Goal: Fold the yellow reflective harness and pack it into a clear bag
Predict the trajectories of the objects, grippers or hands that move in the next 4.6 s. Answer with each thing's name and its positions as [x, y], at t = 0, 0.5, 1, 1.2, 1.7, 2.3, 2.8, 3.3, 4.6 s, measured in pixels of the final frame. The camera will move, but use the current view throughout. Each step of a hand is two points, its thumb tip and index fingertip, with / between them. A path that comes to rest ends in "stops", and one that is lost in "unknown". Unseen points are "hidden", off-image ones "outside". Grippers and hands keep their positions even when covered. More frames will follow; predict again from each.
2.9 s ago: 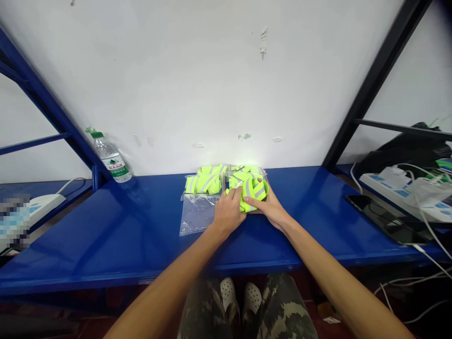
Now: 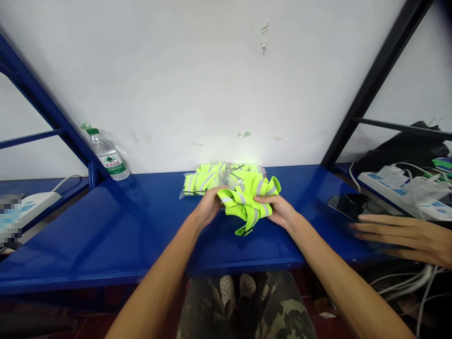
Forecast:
yellow reflective harness: [247, 202] [247, 201] [249, 197] [248, 199] [250, 195] [260, 188] [259, 186] [257, 187] [253, 190]
clear plastic zip bag: [222, 185] [214, 193] [213, 186] [211, 188] [215, 186] [210, 194] [211, 197] [209, 197] [207, 205]
left hand: [226, 187]/[228, 195] [234, 193]/[220, 199] [238, 195]/[230, 197] [238, 196]/[227, 200] [235, 193]/[234, 196] [236, 205]/[237, 197] [240, 196]/[233, 194] [231, 193]/[228, 186] [241, 195]/[233, 190]
right hand: [253, 199]/[249, 181] [248, 201]/[246, 184] [248, 201]/[248, 184] [247, 203]/[245, 187] [252, 193]/[252, 184] [262, 187]/[261, 180] [260, 186]/[260, 182] [257, 185]/[256, 183] [248, 197]/[250, 183]

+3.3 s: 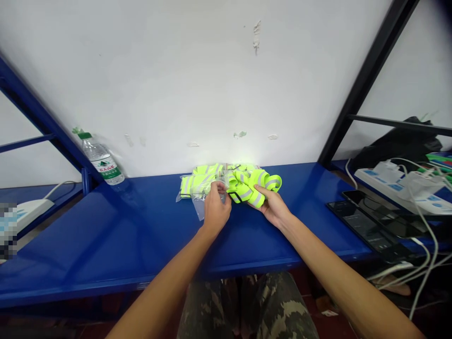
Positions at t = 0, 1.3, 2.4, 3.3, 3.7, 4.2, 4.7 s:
yellow reflective harness: [254, 187] [250, 191] [264, 184] [249, 189] [246, 189] [240, 183] [237, 193]
clear plastic zip bag: [206, 200] [203, 208] [196, 208] [216, 176] [212, 177] [207, 180] [206, 183]
left hand: [227, 194]/[225, 188] [237, 197]/[229, 192] [225, 192]/[223, 183] [243, 205]/[242, 178] [241, 200]/[237, 189] [236, 197]/[233, 187] [239, 212]/[243, 201]
right hand: [254, 186]/[253, 183] [244, 198]/[247, 184] [256, 185]/[262, 176] [246, 195]/[246, 183] [243, 197]/[242, 186] [244, 200]/[246, 197] [247, 202]/[251, 176]

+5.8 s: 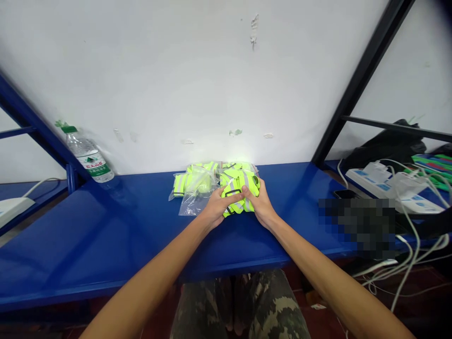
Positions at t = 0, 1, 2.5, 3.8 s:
yellow reflective harness: [239, 190] [247, 171] [242, 184] [236, 196]
clear plastic zip bag: [196, 196] [190, 192] [217, 200] [213, 190]
left hand: [245, 195]/[242, 186] [215, 177]/[208, 169] [232, 180]/[223, 185] [231, 179]/[224, 182]
right hand: [242, 188]/[250, 177] [247, 168]/[255, 159] [234, 188]/[239, 176] [228, 199]/[231, 180]

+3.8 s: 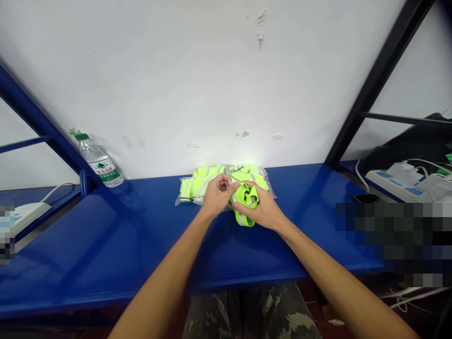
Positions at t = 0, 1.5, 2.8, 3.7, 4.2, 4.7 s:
yellow reflective harness: [245, 202] [247, 202] [250, 196] [260, 188] [255, 189] [254, 190]
clear plastic zip bag: [220, 195] [208, 190] [215, 181] stops
left hand: [239, 184]/[232, 187] [235, 186]/[238, 174] [241, 189]/[244, 179] [250, 194]/[244, 180] [251, 198]/[239, 184] [252, 200]/[239, 191]
right hand: [236, 205]/[239, 184] [241, 205]/[238, 192] [247, 196]/[246, 180] [256, 182]/[261, 177] [253, 185]/[258, 178] [252, 186]/[255, 179]

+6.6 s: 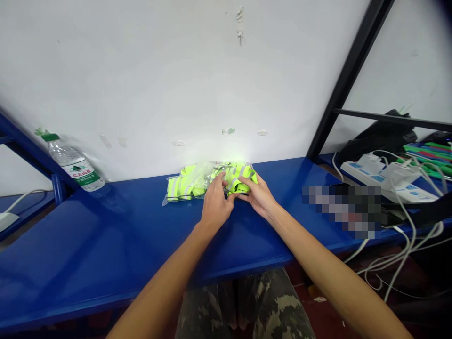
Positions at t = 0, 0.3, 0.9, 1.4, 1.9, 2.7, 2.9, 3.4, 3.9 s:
yellow reflective harness: [238, 179] [236, 178] [234, 182] [231, 183] [233, 182] [232, 185] [229, 190] [227, 192] [224, 192]
clear plastic zip bag: [203, 179] [204, 179] [198, 187] [196, 192] [200, 191] [198, 201] [194, 201] [194, 195] [193, 194]
left hand: [235, 193]/[227, 174] [233, 193]/[227, 179] [232, 197]/[230, 180] [229, 196]/[227, 178] [233, 200]/[231, 182] [223, 187]/[216, 173] [218, 184]/[215, 171] [218, 184]/[217, 170] [227, 187]/[225, 171]
right hand: [239, 177]/[242, 170] [234, 183]/[240, 170] [237, 184]/[242, 177] [232, 188]/[240, 179] [236, 184]/[247, 179] [232, 190]/[238, 183] [229, 194]/[235, 187] [227, 193]/[231, 185] [230, 193]/[234, 193]

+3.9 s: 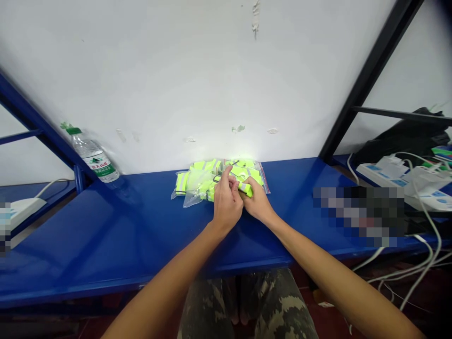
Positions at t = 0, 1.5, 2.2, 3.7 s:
yellow reflective harness: [232, 188] [231, 185] [223, 193] [216, 194]
clear plastic zip bag: [202, 188] [212, 188] [214, 195] [209, 196]
left hand: [236, 183]/[234, 167] [235, 189]/[234, 175] [241, 192]/[242, 178] [226, 176]/[224, 164]
right hand: [238, 190]/[242, 190] [244, 183]/[249, 178] [238, 191]/[244, 186] [241, 184]/[243, 180]

